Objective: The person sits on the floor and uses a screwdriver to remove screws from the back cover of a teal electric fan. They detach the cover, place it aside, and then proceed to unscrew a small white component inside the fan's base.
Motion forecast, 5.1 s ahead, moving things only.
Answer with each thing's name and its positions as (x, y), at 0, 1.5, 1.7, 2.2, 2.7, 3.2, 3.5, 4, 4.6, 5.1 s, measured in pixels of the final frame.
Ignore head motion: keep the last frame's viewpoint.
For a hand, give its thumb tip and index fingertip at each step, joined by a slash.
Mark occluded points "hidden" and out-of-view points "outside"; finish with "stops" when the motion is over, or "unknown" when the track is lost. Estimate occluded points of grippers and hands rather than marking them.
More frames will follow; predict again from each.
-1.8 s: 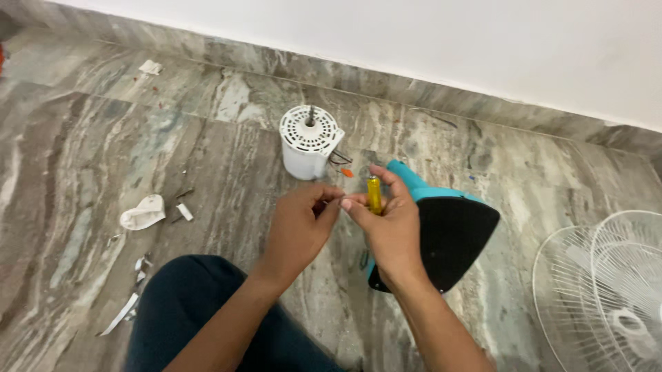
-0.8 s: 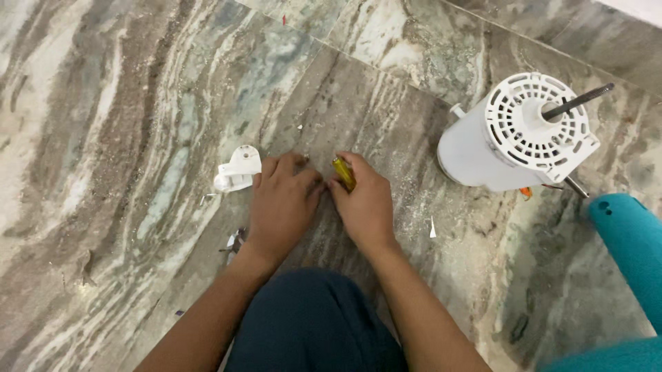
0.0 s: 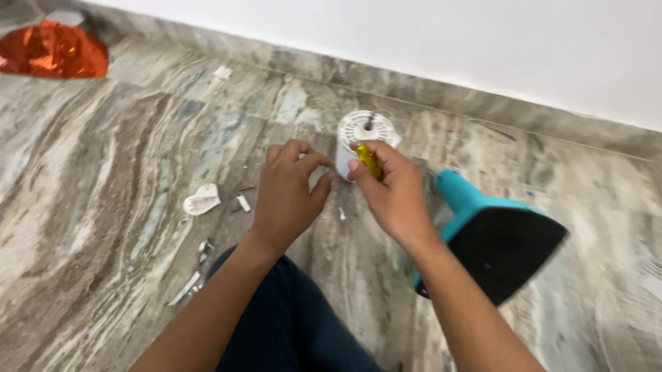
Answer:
yellow screwdriver: (369, 162) (609, 260) (660, 267) (644, 260) outside outside outside outside outside outside
teal fan base with black cover: (492, 246) (488, 251) (504, 250) (485, 246) (494, 283) (519, 295) (531, 304) (526, 305) (532, 306) (535, 306)
small metal screw: hidden hidden (629, 239) (579, 186) (555, 194) (574, 204) (581, 205) (603, 207) stops
left hand: (329, 178)/(330, 165) (535, 229)/(515, 198) (514, 234)/(486, 215) (480, 266)/(444, 214) (593, 214)/(594, 193) (605, 220)/(602, 197) (611, 218)/(605, 194) (601, 220)/(595, 199) (611, 215)/(605, 194) (616, 217)/(615, 195)
right hand: (351, 164)/(351, 151) (592, 256)/(604, 251) (636, 250)/(650, 253) (620, 246)/(614, 251) (647, 240)/(636, 260) outside outside outside outside (649, 187)/outside

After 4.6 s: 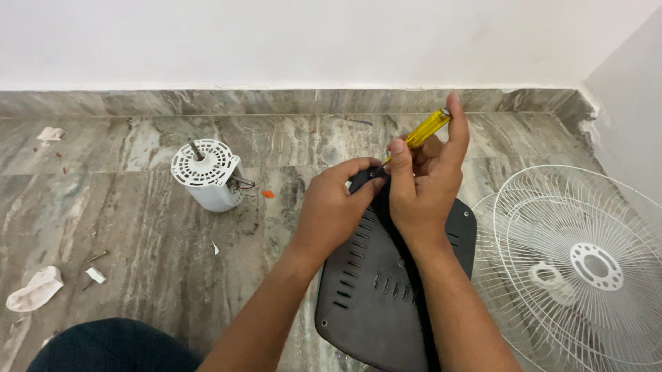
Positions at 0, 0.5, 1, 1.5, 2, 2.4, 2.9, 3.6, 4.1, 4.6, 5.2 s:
yellow screwdriver: (418, 136) (411, 139) (418, 140) (412, 141) (413, 137) (410, 139) (410, 142) (410, 136) (409, 133) (409, 135) (402, 139)
right hand: (399, 141)/(454, 103) (390, 148)/(441, 103) (396, 149)/(454, 103) (397, 150)/(441, 114) (397, 146)/(440, 103) (401, 148)/(434, 104) (392, 148)/(435, 110) (398, 147)/(436, 103) (402, 144)/(439, 99) (395, 146)/(435, 101) (385, 154)/(429, 106)

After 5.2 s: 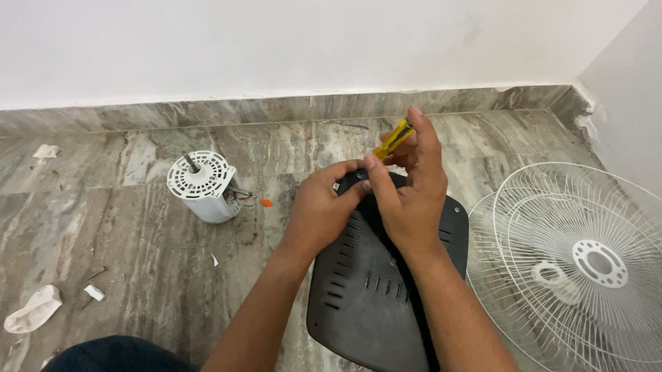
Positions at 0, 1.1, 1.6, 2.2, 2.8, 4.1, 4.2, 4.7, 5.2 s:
yellow screwdriver: (390, 144) (396, 140) (394, 140) (402, 142) (399, 138) (404, 141) (404, 140) (397, 141) (396, 141)
right hand: (375, 159)/(415, 111) (389, 152)/(422, 110) (387, 153)/(418, 110) (391, 152)/(426, 115) (388, 152)/(428, 105) (400, 149)/(434, 107) (398, 148)/(433, 106) (390, 152)/(424, 108) (393, 153)/(422, 108)

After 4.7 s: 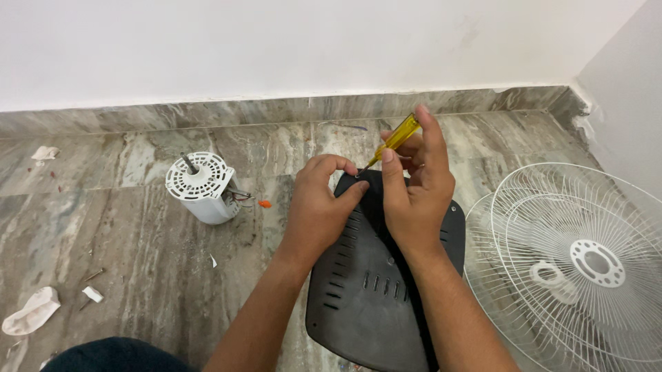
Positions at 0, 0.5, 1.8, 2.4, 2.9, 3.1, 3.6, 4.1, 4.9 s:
right hand: (387, 151)/(422, 107) (390, 152)/(419, 108) (383, 155)/(413, 113) (384, 156)/(413, 118) (377, 156)/(410, 119) (389, 153)/(421, 113) (376, 155)/(412, 113) (385, 158)/(419, 116) (379, 160)/(415, 120)

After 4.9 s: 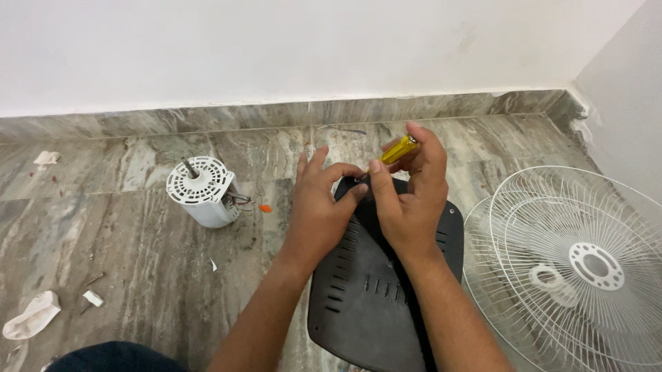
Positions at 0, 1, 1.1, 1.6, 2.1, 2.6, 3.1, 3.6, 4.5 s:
yellow screwdriver: (393, 154) (393, 153) (392, 153) (391, 154) (385, 156) (399, 158) (399, 165) (392, 172) (396, 169)
right hand: (376, 163)/(411, 124) (389, 159)/(421, 123) (386, 162)/(418, 120) (381, 165)/(413, 123) (379, 168)/(403, 125) (391, 168)/(423, 131) (391, 172)/(419, 142) (389, 180)/(407, 148) (385, 167)/(413, 137)

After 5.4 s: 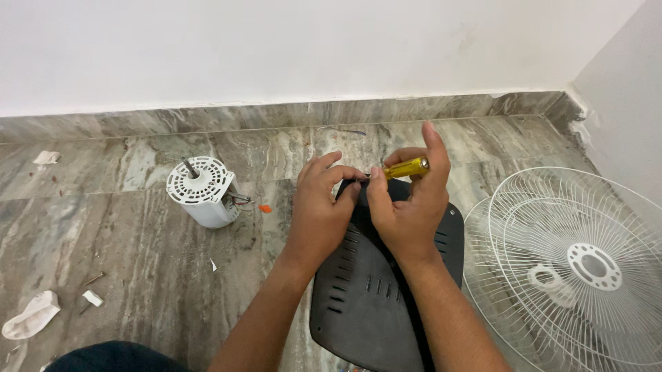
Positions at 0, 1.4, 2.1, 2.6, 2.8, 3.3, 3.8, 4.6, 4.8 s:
yellow screwdriver: (400, 169) (403, 163) (403, 161) (402, 167) (405, 168) (426, 164) (403, 190) (381, 244) (386, 246)
teal fan base with black cover: (387, 274) (385, 273) (383, 274) (385, 274) (384, 274) (378, 273) (363, 290) (337, 287) (339, 267)
small metal screw: (360, 179) (358, 180) (356, 180) (356, 181) (355, 181) (351, 183) (329, 207) (326, 251) (331, 248)
left hand: (356, 186)/(358, 176) (352, 187)/(358, 177) (352, 188)/(357, 176) (353, 188)/(353, 178) (352, 188)/(352, 178) (350, 185)/(347, 177) (327, 208)/(325, 201) (320, 251)/(321, 247) (327, 246)/(328, 240)
right hand: (380, 170)/(430, 126) (391, 162)/(437, 122) (397, 167)/(439, 123) (390, 169)/(431, 131) (394, 171)/(437, 126) (432, 161)/(473, 125) (407, 185)/(441, 135) (382, 246)/(411, 195) (389, 242)/(413, 198)

